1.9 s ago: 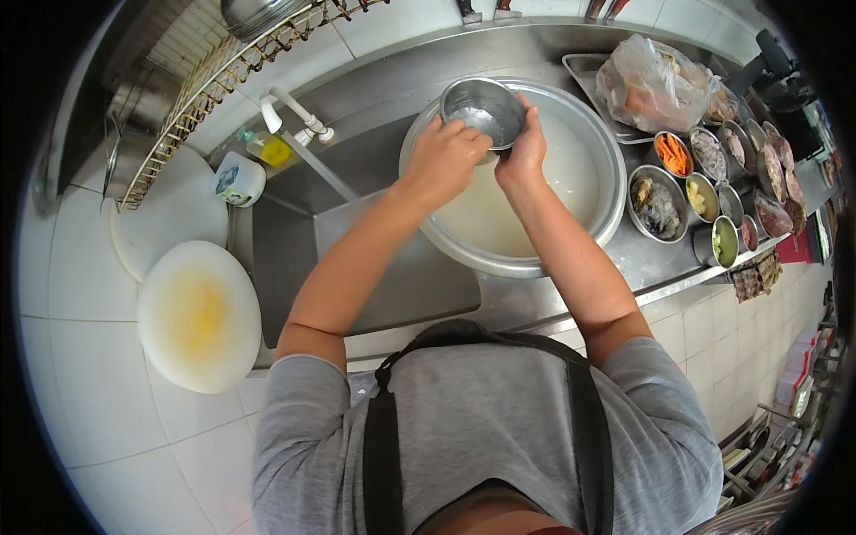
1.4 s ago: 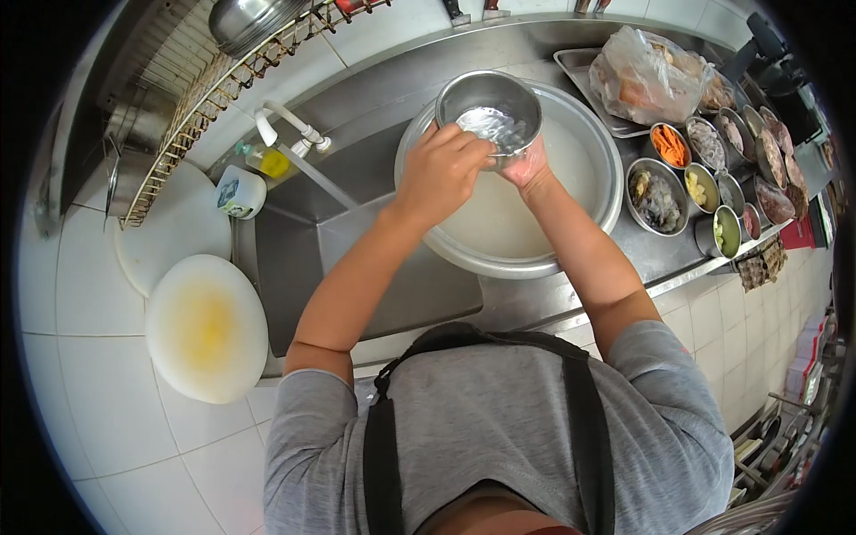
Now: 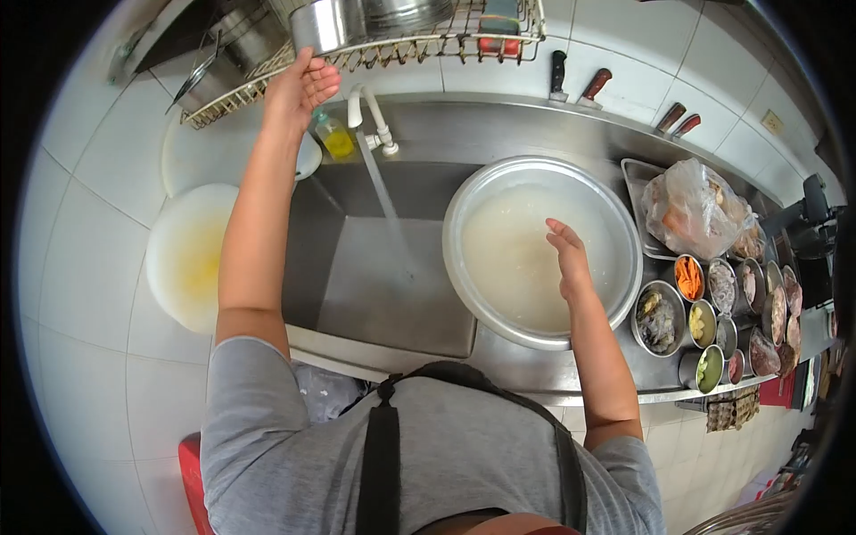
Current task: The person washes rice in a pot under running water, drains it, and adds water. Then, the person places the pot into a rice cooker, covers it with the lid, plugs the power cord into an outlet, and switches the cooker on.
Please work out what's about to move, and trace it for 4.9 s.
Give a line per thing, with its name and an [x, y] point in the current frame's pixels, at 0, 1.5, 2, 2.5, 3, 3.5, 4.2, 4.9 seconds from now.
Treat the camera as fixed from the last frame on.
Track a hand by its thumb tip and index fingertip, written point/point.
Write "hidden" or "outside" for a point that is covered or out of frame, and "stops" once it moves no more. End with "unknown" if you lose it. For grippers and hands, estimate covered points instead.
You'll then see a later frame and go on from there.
large aluminium inner pot with rice: [542, 251] [541, 272] [579, 412] [676, 465] [749, 480] [785, 479] hidden hidden
left hand: [300, 51]/[317, 61] [438, 197]/[449, 199] [552, 303]/[558, 290] [687, 407]/[689, 396] [778, 436]/[774, 433] unknown
right hand: [546, 233]/[547, 223] [525, 373]/[520, 357] [610, 517]/[607, 500] [685, 516]/[679, 515] [739, 525]/[733, 528] unknown

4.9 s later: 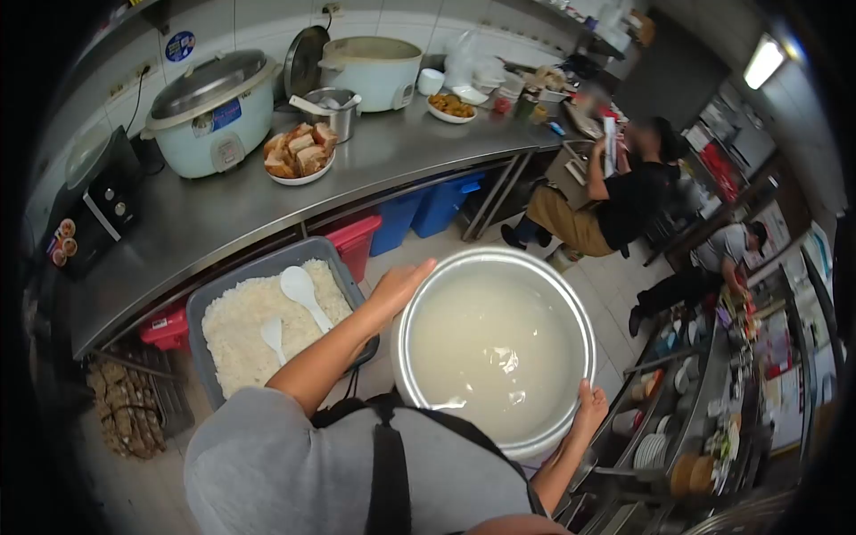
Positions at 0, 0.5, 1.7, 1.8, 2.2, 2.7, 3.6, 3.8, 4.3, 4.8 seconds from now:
large aluminium inner pot with rice: [496, 352] [493, 192] [385, 41] [383, 40] [374, 56] [369, 72] [367, 71] [367, 71] [367, 71] hidden
steel rice cooker lid with white handle: [305, 63] [305, 63] [305, 63] [305, 63] [305, 63] [305, 63] [280, 54] [325, 21] [381, 64] [366, 61]
black power cord with plug: hidden hidden hidden hidden hidden hidden [420, 65] [411, 76] [414, 69] [418, 5]
left hand: [430, 257]/[431, 282] [433, 131]/[436, 153] [353, 9]/[349, 13] [351, 8]/[346, 13] [347, 26]/[342, 30] [337, 46]/[324, 48] [302, 14]/[298, 11] outside [409, 30]/[411, 25] [409, 15]/[406, 25]
right hand: [582, 381]/[582, 391] [568, 178]/[570, 188] [431, 12]/[426, 15] [426, 12]/[421, 15] [419, 31]/[418, 33] [414, 47]/[416, 48] [428, 58]/[429, 60] [410, 70]/[409, 71] [398, 52]/[398, 57] [425, 8]/[418, 9]

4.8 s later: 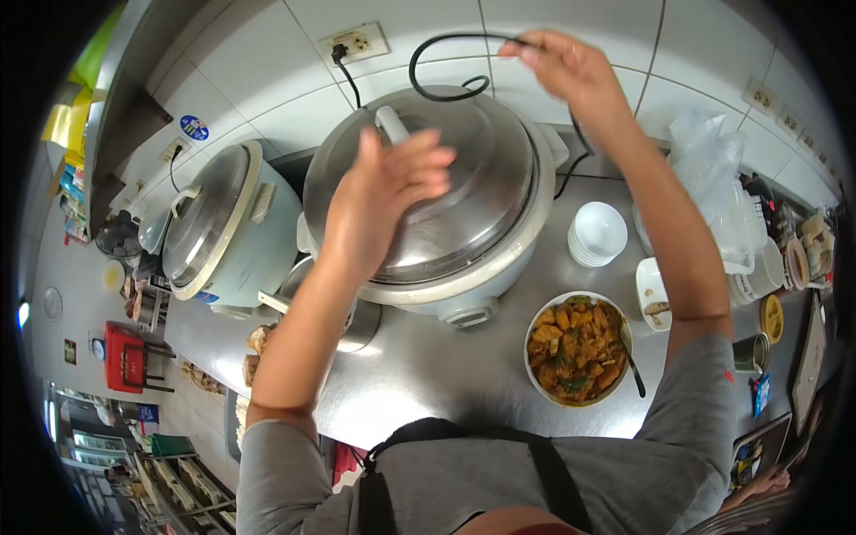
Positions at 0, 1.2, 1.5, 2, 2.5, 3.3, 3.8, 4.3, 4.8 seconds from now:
black power cord with plug: [488, 40] [585, 114] [540, 98] [441, 97] [450, 100] [531, 119] [572, 181] [572, 206] [572, 206]
left hand: [383, 150]/[437, 146] [453, 55]/[457, 49] [348, 6]/[350, 7] [200, 150]/[201, 154] [293, 17]/[302, 20] [351, 65]/[346, 73] [363, 52]/[354, 52] [422, 180]/[390, 125] [428, 179]/[414, 134]
right hand: [520, 57]/[502, 56] [674, 253]/[664, 259] [650, 226]/[639, 233] [678, 134]/[668, 144] [584, 124]/[588, 126] [604, 179]/[598, 164] [588, 205]/[582, 193] [464, 374]/[466, 352] [478, 329]/[474, 326]

